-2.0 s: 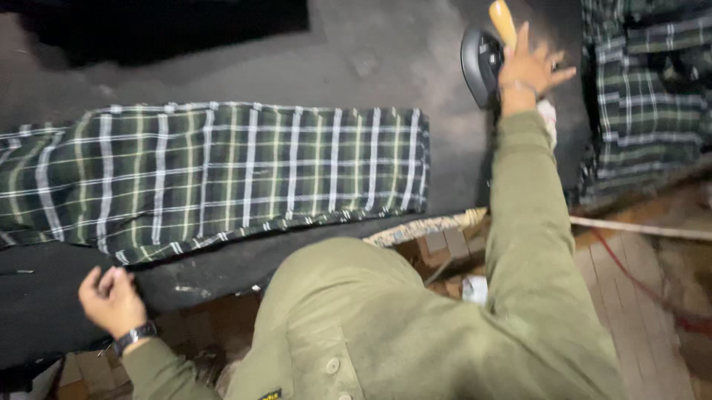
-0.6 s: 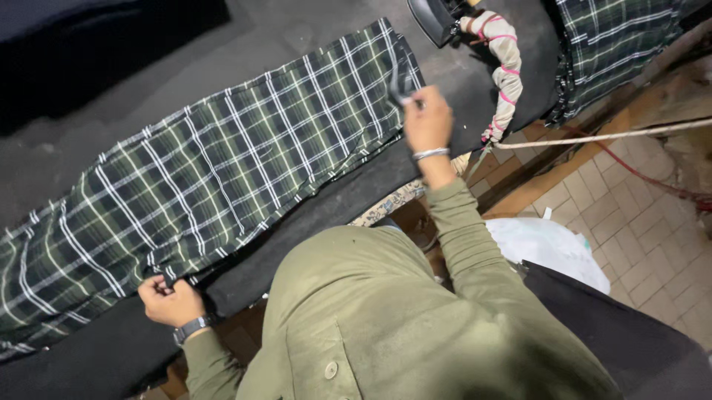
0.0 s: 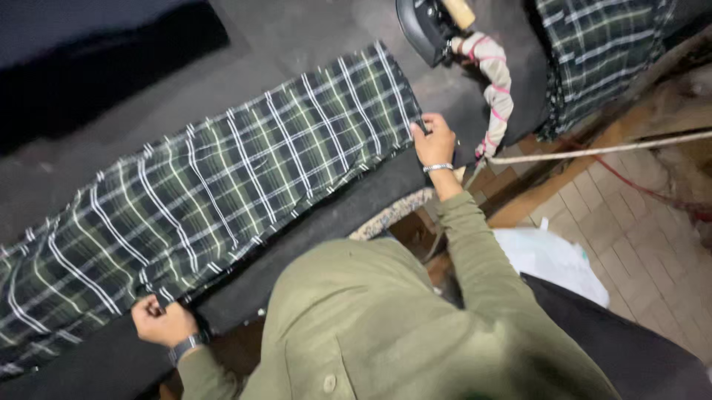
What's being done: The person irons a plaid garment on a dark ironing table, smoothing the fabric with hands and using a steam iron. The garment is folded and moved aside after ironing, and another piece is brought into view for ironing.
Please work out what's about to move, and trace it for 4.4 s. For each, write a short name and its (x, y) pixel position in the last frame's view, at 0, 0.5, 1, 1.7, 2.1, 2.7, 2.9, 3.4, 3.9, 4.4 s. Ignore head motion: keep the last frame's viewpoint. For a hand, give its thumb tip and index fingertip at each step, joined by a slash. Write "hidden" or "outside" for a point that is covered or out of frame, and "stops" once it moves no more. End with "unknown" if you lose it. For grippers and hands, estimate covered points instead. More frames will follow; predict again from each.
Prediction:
green plaid pants: (189, 211) (179, 204) (135, 226) (199, 204) (158, 216) (150, 165) (158, 184) (153, 174) (158, 192) (160, 199)
left hand: (161, 288)/(157, 295) (178, 299)/(163, 293) (181, 291)/(169, 287) (113, 325)/(106, 326) outside (115, 297)/(107, 293) (153, 291)/(135, 287) (299, 156)/(283, 126) (327, 148)/(290, 109) (323, 151)/(287, 115)
right hand: (413, 111)/(426, 104) (405, 125)/(424, 123) (298, 208)/(286, 199) (435, 84)/(449, 71) (356, 57)/(368, 50) (361, 47)/(367, 43) (386, 82)/(394, 76) (384, 79)/(407, 83) (377, 74)/(390, 63) (328, 97)/(319, 52)

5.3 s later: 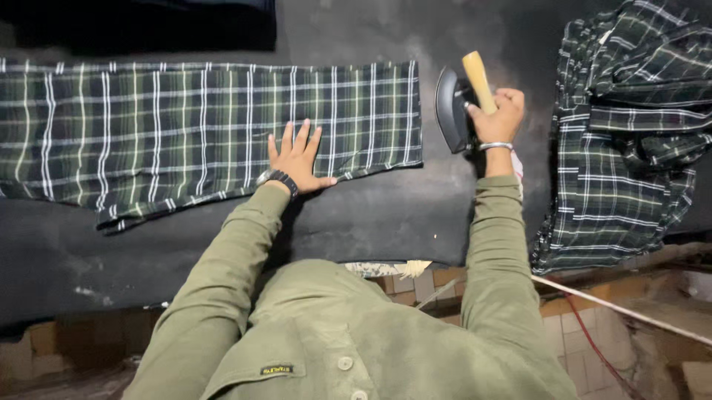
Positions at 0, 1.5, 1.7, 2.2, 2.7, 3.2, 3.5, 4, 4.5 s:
green plaid pants: (167, 136) (167, 136) (167, 136) (184, 143) (195, 129) (218, 126) (211, 132) (211, 132) (229, 136)
steam iron with wooden handle: (465, 104) (332, 170) (317, 144) (289, 153) (294, 158) (193, 196) (196, 211) (340, 100) (289, 124)
left hand: (335, 187)/(318, 131) (267, 218)/(277, 204) (136, 224)/(124, 212) (120, 222)/(116, 218) (142, 214)/(134, 214) (155, 218)/(149, 218) (88, 227)/(82, 232) (24, 160)/(11, 161) outside
right hand: (471, 111)/(490, 106) (351, 167)/(349, 156) (329, 143)/(338, 130) (310, 154)/(310, 141) (315, 163)/(317, 147) (215, 189)/(210, 172) (215, 201)/(208, 184) (341, 110)/(361, 89) (298, 123)/(316, 108)

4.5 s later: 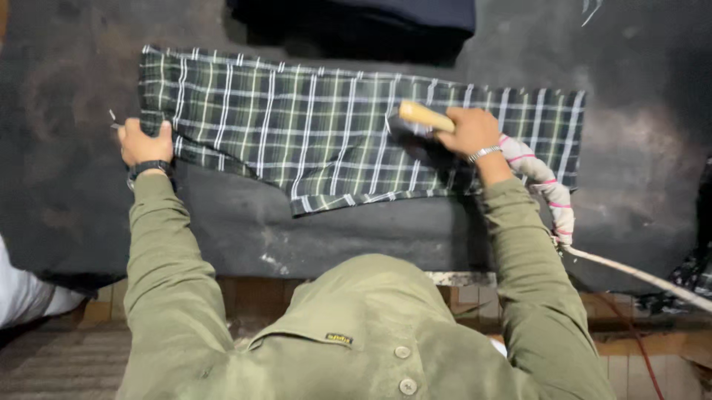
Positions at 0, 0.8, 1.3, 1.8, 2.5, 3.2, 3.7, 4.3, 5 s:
green plaid pants: (350, 133) (340, 137) (350, 151) (348, 160) (372, 137) (373, 138) (356, 125) (357, 117) (350, 124)
steam iron with wooden handle: (429, 131) (338, 94) (322, 96) (310, 99) (227, 95) (212, 98) (178, 148) (474, 106) (468, 125)
left hand: (159, 118)/(135, 116) (164, 62)/(147, 57) (158, 81)/(145, 72) (165, 108)/(162, 106) (165, 94)/(139, 75) (174, 144)/(149, 125) (140, 125)/(125, 121) (309, 209)/(301, 200) (290, 196)/(288, 195)
right hand: (429, 131)/(448, 119) (375, 99)/(390, 93) (363, 94)/(376, 89) (362, 95)/(374, 88) (284, 107)/(292, 95) (264, 99)/(277, 91) (220, 155)/(223, 137) (475, 119)/(493, 104) (467, 127)/(482, 113)

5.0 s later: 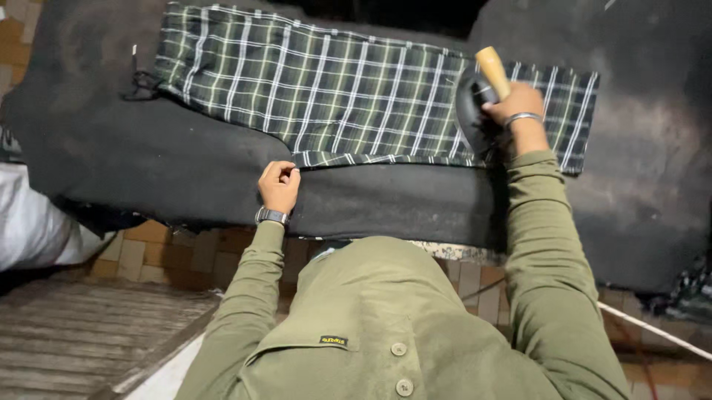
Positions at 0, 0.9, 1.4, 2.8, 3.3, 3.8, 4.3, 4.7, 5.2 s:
green plaid pants: (362, 98) (360, 105) (356, 103) (404, 73) (392, 97) (386, 82) (393, 85) (382, 83) (379, 95)
steam iron with wooden handle: (484, 103) (440, 161) (654, 194) outside stops
left hand: (297, 168)/(294, 167) (291, 177)/(286, 176) (260, 133)/(256, 134) (174, 75)/(166, 76) (249, 128)/(246, 125) (442, 156)/(447, 125) (455, 186)/(465, 155) (452, 185)/(461, 155) (436, 192)/(446, 165)
right hand: (485, 108)/(503, 94) (447, 167)/(452, 147) (675, 194)/(688, 194) (696, 141)/outside (589, 194)/(594, 176) (592, 179)/(610, 187) (598, 135)/(621, 130) (589, 94)/(613, 88) (543, 139)/(572, 111)

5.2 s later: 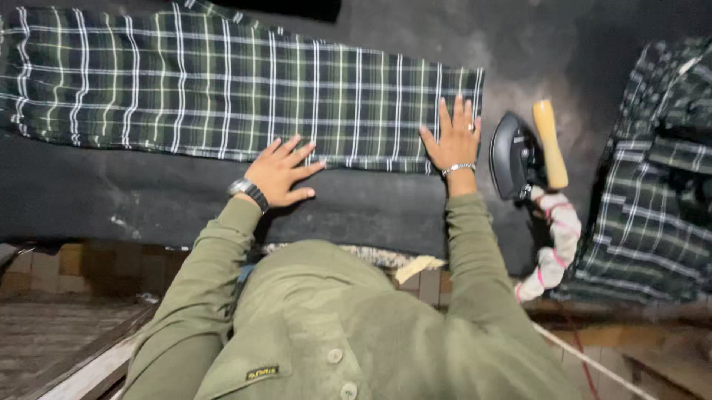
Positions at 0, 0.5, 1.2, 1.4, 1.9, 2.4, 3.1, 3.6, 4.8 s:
steam iron with wooden handle: (525, 152) (525, 152) (525, 152) (525, 152) (525, 152) (525, 152) (525, 152) (480, 107) (310, 159)
left hand: (310, 194)/(319, 163) (324, 194)/(320, 167) (332, 201)/(333, 172) (334, 202)/(337, 172) (335, 200)/(338, 168) (338, 208)/(344, 177) (339, 202)/(346, 177) (340, 204)/(348, 180) (232, 190)/(217, 174)
right hand: (417, 128)/(440, 99) (413, 140)/(425, 111) (479, 399)/(436, 335) outside outside outside (524, 120)/(592, 109) (488, 109)/(510, 99) (345, 149)/(352, 136)

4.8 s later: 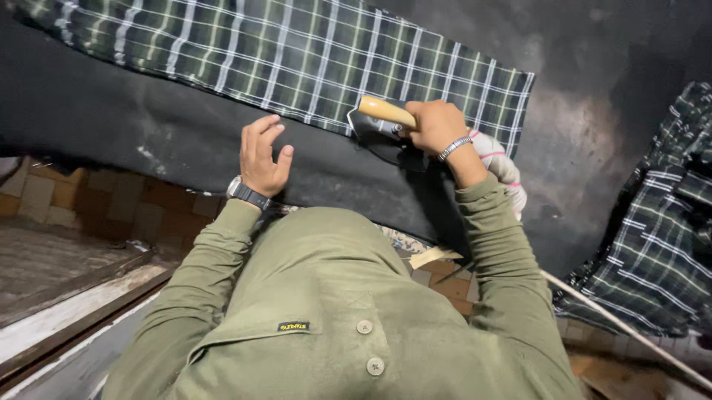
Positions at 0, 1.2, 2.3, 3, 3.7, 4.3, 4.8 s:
green plaid pants: (284, 53) (284, 53) (340, 75) (361, 87) (335, 50) (312, 30) (367, 47)
steam iron with wooden handle: (387, 128) (277, 79) outside (338, 5) outside (139, 44) (418, 77)
left hand: (288, 145)/(279, 125) (124, 60)/(119, 50) (143, 60)/(112, 43) (171, 73)/(148, 65) (111, 51)/(92, 32) (94, 36)/(79, 19) (114, 32)/(108, 23)
right hand: (400, 130)/(411, 119) (294, 94)/(299, 75) outside outside/(397, 3) outside (164, 45)/(193, 39) (426, 76)/(446, 72)

